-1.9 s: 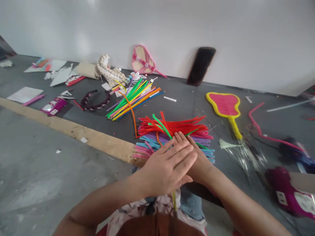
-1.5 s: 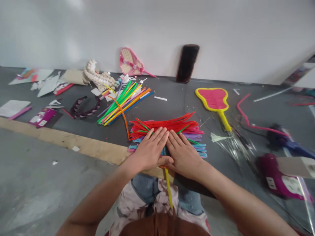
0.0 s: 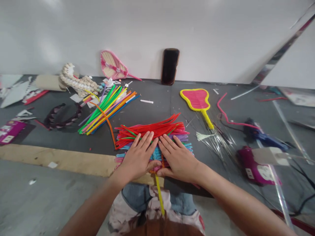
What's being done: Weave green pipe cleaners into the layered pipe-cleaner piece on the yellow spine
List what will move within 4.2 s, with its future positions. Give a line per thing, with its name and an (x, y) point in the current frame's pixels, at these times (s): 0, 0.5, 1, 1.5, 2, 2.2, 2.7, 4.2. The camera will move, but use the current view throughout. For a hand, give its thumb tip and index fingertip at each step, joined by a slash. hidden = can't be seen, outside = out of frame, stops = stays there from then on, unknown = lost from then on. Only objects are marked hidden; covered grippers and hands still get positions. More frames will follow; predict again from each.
left hand: (160, 163)/(157, 139) (160, 162)/(157, 139) (162, 162)/(157, 139) (162, 162)/(159, 139) (162, 172)/(161, 147) (161, 170)/(160, 147) (165, 159)/(161, 138) (136, 161)/(138, 161)
right hand: (155, 174)/(157, 142) (155, 174)/(157, 143) (171, 170)/(169, 148) (176, 169)/(168, 156) (173, 172)/(167, 157) (174, 170)/(168, 158) (176, 162)/(167, 155) (163, 185)/(166, 192)

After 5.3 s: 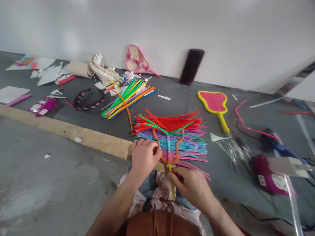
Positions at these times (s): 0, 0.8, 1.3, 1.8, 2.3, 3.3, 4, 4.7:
left hand: (157, 147)/(156, 152) (154, 145)/(154, 148) (159, 146)/(159, 149) (171, 143)/(167, 146) (179, 147)/(169, 146) (152, 147)/(153, 151) (185, 140)/(180, 122) (182, 130)/(184, 116)
right hand: (172, 172)/(176, 182) (189, 156)/(182, 153) (165, 131)/(163, 110) (166, 124)/(166, 115) (164, 124)/(168, 120) (178, 124)/(177, 110) (215, 132)/(206, 121) (215, 131)/(209, 124)

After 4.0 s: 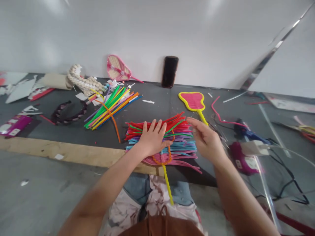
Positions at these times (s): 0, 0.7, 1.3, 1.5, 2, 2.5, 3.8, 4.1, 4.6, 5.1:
left hand: (171, 140)/(165, 124) (168, 131)/(168, 118) (171, 127)/(168, 119) (158, 128)/(159, 121) (155, 152)/(158, 136) (155, 154)/(159, 137) (162, 134)/(164, 122) (163, 130)/(164, 120) (161, 125)/(162, 115) (156, 135)/(156, 126)
right hand: (193, 129)/(185, 120) (194, 128)/(189, 122) (197, 127)/(190, 123) (200, 128)/(192, 122) (167, 139)/(158, 137) (172, 136)/(164, 135) (196, 113)/(192, 110) (200, 112)/(194, 109) (198, 114)/(191, 108) (162, 137)/(154, 128)

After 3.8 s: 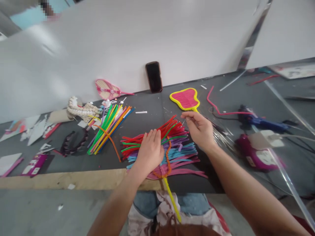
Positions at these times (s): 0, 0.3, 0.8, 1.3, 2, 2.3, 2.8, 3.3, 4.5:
layered multicolor pipe-cleaner piece with yellow spine: (158, 148) (158, 148) (158, 148) (158, 148) (158, 148) (162, 151) (157, 144) (147, 143) (140, 155)
left hand: (159, 145)/(159, 132) (160, 140)/(159, 129) (156, 137)/(155, 126) (155, 147)/(153, 137) (114, 157)/(111, 144) (110, 173)/(109, 163) (116, 185)/(118, 187) unknown
right hand: (186, 118)/(181, 115) (190, 116)/(183, 113) (188, 118)/(180, 114) (158, 149)/(149, 142) (161, 171)/(161, 163) (167, 189)/(166, 175) (164, 170)/(168, 152) (147, 180)/(147, 161) (144, 134)/(140, 142)

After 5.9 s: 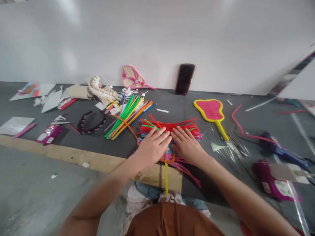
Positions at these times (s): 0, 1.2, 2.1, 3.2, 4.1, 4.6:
left hand: (168, 149)/(174, 143) (165, 155)/(168, 139) (164, 133)/(166, 123) (165, 136)/(165, 135) (165, 135)/(168, 128) (164, 136)/(168, 130)
right hand: (173, 143)/(169, 133) (174, 147)/(170, 136) (173, 148)/(169, 138) (170, 139)/(171, 138) (175, 138)/(170, 138) (175, 138)/(170, 136)

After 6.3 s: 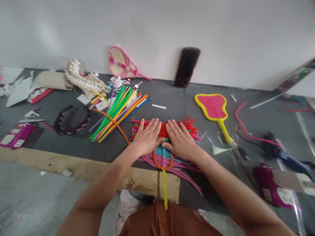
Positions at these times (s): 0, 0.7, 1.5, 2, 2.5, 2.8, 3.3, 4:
green pipe cleaner: hidden hidden (81, 95) (29, 48) (174, 133) (175, 133) (188, 138) (187, 140)
left hand: (163, 138)/(161, 123) (104, 116)/(105, 114) (82, 100)/(85, 100) (57, 78)/(61, 84) (161, 128)/(160, 127) (159, 135)/(160, 133) (159, 143)/(161, 144) (160, 144)/(161, 145)
right hand: (160, 143)/(165, 125) (162, 143)/(165, 126) (199, 123)/(194, 112) (192, 125)/(187, 120) (187, 149)/(182, 141) (196, 137)/(181, 133) (181, 141)/(176, 141) (178, 142)/(175, 143)

